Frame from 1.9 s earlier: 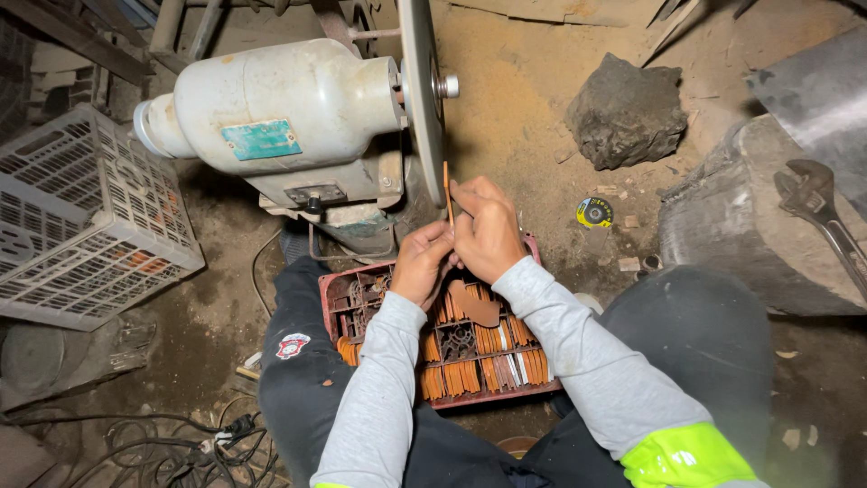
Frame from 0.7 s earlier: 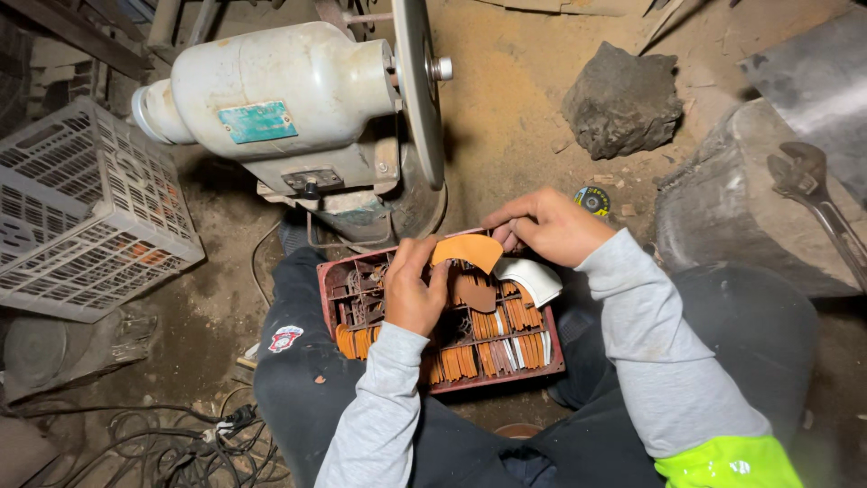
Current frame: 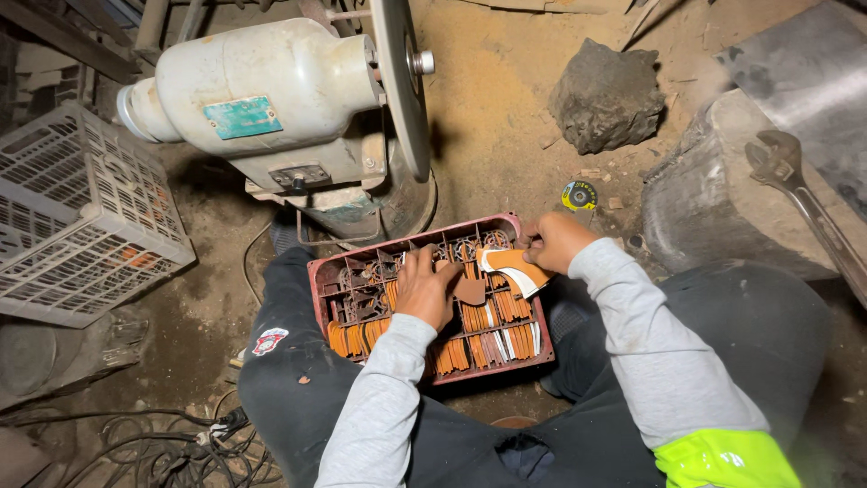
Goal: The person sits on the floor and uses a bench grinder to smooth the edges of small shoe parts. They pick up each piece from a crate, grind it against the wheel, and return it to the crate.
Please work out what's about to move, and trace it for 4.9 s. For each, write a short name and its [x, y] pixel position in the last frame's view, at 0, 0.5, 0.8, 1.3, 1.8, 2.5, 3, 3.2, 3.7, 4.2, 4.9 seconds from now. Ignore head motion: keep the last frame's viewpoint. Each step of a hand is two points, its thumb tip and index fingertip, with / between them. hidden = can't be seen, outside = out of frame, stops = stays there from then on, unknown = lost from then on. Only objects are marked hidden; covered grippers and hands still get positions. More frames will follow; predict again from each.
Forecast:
curved orange-brown shoe piece: [469, 290] [469, 290] [453, 289] [456, 226] [437, 174] [451, 218] [436, 171] [436, 187] [448, 207] [436, 177] [464, 246]
left hand: [443, 296]/[458, 266] [435, 294]/[452, 268] [443, 305]/[433, 286] [456, 258]/[443, 236] [448, 210]/[454, 206] [456, 252]/[441, 232] [446, 203]/[453, 209] [447, 225]/[455, 220] [464, 243]/[456, 227] [445, 216]/[454, 209] [466, 272]/[433, 253]
right hand: [526, 258]/[526, 248] [521, 253]/[529, 248] [497, 250]/[502, 243] [464, 211]/[460, 206] [458, 185]/[443, 154] [476, 209]/[457, 204] [455, 182]/[440, 150] [458, 203]/[439, 167] [469, 203]/[458, 189] [459, 192]/[441, 156] [485, 243]/[481, 223]

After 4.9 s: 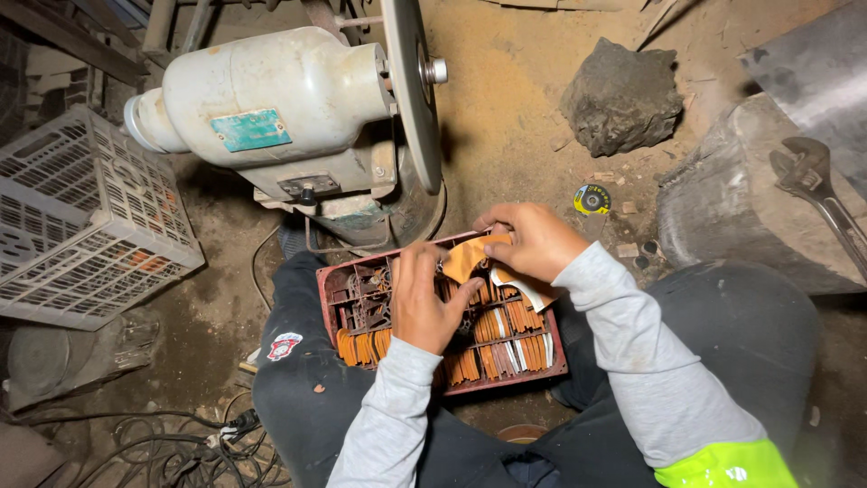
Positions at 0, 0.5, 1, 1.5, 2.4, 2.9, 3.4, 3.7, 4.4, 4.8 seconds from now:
curved orange-brown shoe piece: [471, 253] [451, 196] [446, 193] [457, 211] [446, 184] [455, 242] [469, 215] [460, 202] [454, 241] [474, 248]
left hand: [474, 281]/[440, 263] [469, 233]/[467, 217] [457, 229]/[466, 217] [478, 247]/[474, 229] [462, 218]/[470, 209] [463, 268]/[445, 238] [490, 272]/[460, 237] [474, 239]/[470, 222] [454, 269]/[444, 250] [461, 282]/[455, 257]
right hand: [493, 250]/[489, 229] [475, 193]/[455, 176] [472, 207]/[447, 176] [484, 206]/[463, 192] [471, 194]/[451, 169] [485, 225]/[463, 230] [478, 227]/[488, 218] [473, 203]/[466, 194] [491, 245]/[468, 242] [515, 229]/[495, 206]

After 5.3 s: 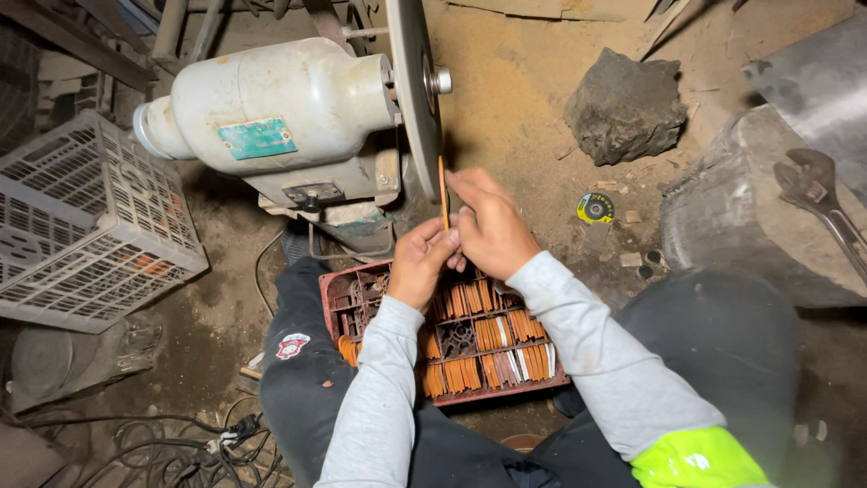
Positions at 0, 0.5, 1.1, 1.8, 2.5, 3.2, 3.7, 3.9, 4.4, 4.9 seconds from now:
curved orange-brown shoe piece: [443, 194] [445, 221] [475, 278] [510, 270] hidden hidden hidden hidden hidden hidden
stack of orange and white shoe pieces: hidden hidden hidden [514, 281] [511, 292] [420, 349] [383, 401] stops
left hand: [456, 233]/[465, 223] [459, 260]/[465, 252] [470, 307]/[464, 284] [506, 285]/[480, 258] [507, 310]/[494, 266] [407, 313]/[410, 303] [364, 367]/[375, 349] [355, 369]/[371, 357] [360, 372]/[368, 370] [361, 369]/[373, 367]
right hand: [469, 209]/[450, 176] [475, 241]/[451, 203] [510, 285]/[487, 251] [522, 278]/[530, 249] [515, 309]/[522, 265] [421, 371]/[418, 322] [389, 433]/[376, 378] [389, 436]/[384, 370] [388, 439]/[387, 378] [411, 435]/[389, 383]

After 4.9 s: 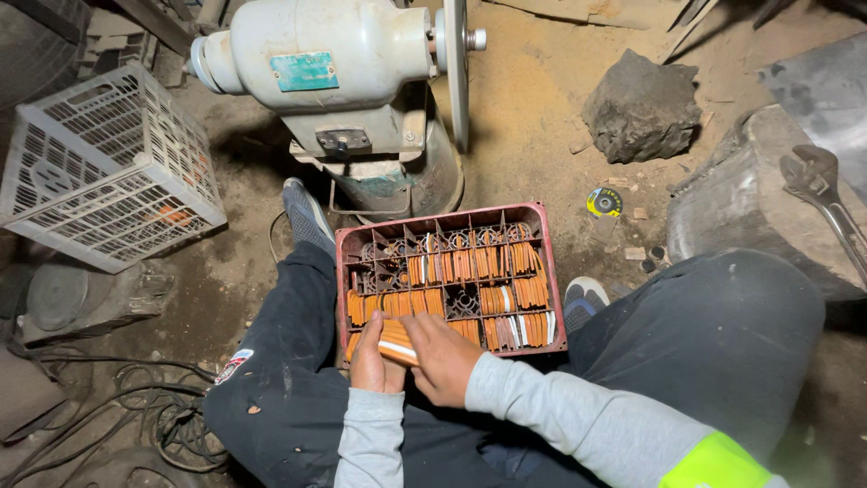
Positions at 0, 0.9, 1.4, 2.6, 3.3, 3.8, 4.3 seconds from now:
stack of orange and white shoe pieces: [397, 343] [432, 406] [432, 401] [426, 371] [444, 323] [437, 325] [370, 317]
left hand: [373, 314]/[384, 315] [434, 439]/[423, 387] [438, 435]/[426, 387] [438, 401]/[417, 360] [426, 356]/[435, 353] [422, 348]/[438, 345] [353, 332]/[368, 326]
right hand: [417, 369]/[402, 317] [457, 432]/[429, 387] [461, 431]/[432, 382] [464, 389]/[433, 355] [457, 363]/[462, 323] [446, 377]/[431, 358] [521, 247]/[525, 221]

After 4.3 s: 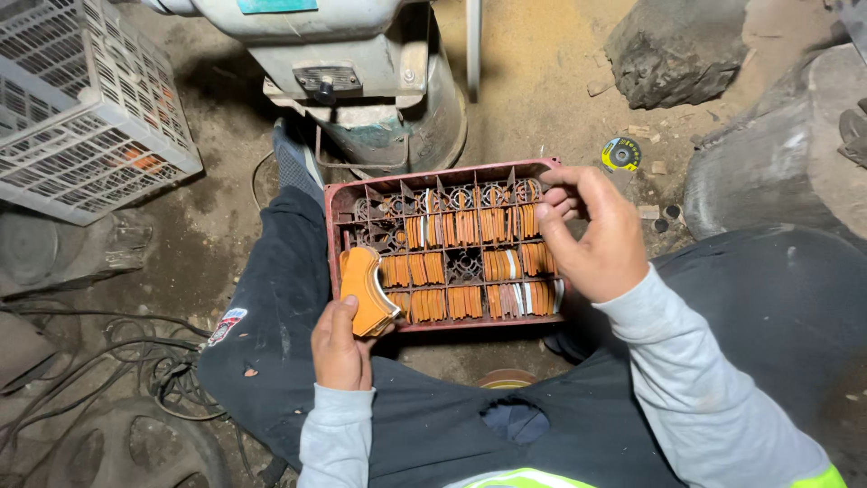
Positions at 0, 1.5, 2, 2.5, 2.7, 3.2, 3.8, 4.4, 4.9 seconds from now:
stack of orange and white shoe pieces: [366, 290] hidden hidden [485, 275] stops
left hand: [348, 299]/[364, 291] [483, 257]/[462, 253] [512, 264]/[479, 224] [390, 226]/[390, 219] [408, 240]/[400, 225] [423, 237]/[410, 232] [419, 238]/[407, 230] stops
right hand: [540, 210]/[547, 179] [543, 217]/[539, 200] [536, 225]/[533, 208] [536, 225]/[532, 211] [532, 228]/[529, 214] [527, 233]/[525, 219] [521, 240]/[521, 226] [520, 244]/[521, 228] [520, 252]/[521, 232]

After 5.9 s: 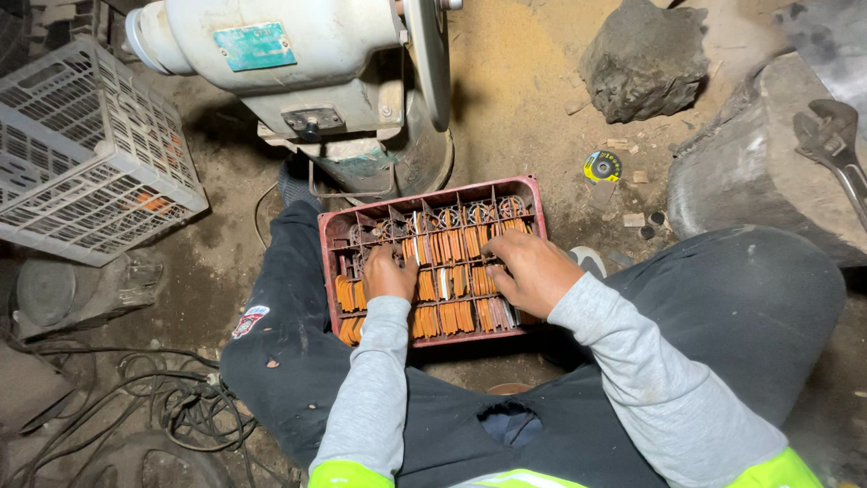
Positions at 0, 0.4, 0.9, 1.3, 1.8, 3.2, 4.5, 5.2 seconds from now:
small bunch of orange shoe pieces: [408, 248] [408, 248] [408, 248] [408, 248] [409, 247] [436, 254] hidden hidden
left hand: [409, 262]/[397, 254] [416, 258]/[397, 252] [418, 254]/[400, 251] [416, 255]/[403, 258] [415, 251]/[405, 256] [441, 292]/[426, 272] [398, 236]/[397, 230] [409, 228]/[404, 221]
right hand: [495, 271]/[494, 252] [444, 264]/[418, 246] [440, 260]/[421, 244] [445, 262]/[421, 247] [450, 262]/[421, 246] [438, 258]/[448, 260] [498, 254]/[488, 230] [476, 256]/[482, 234]

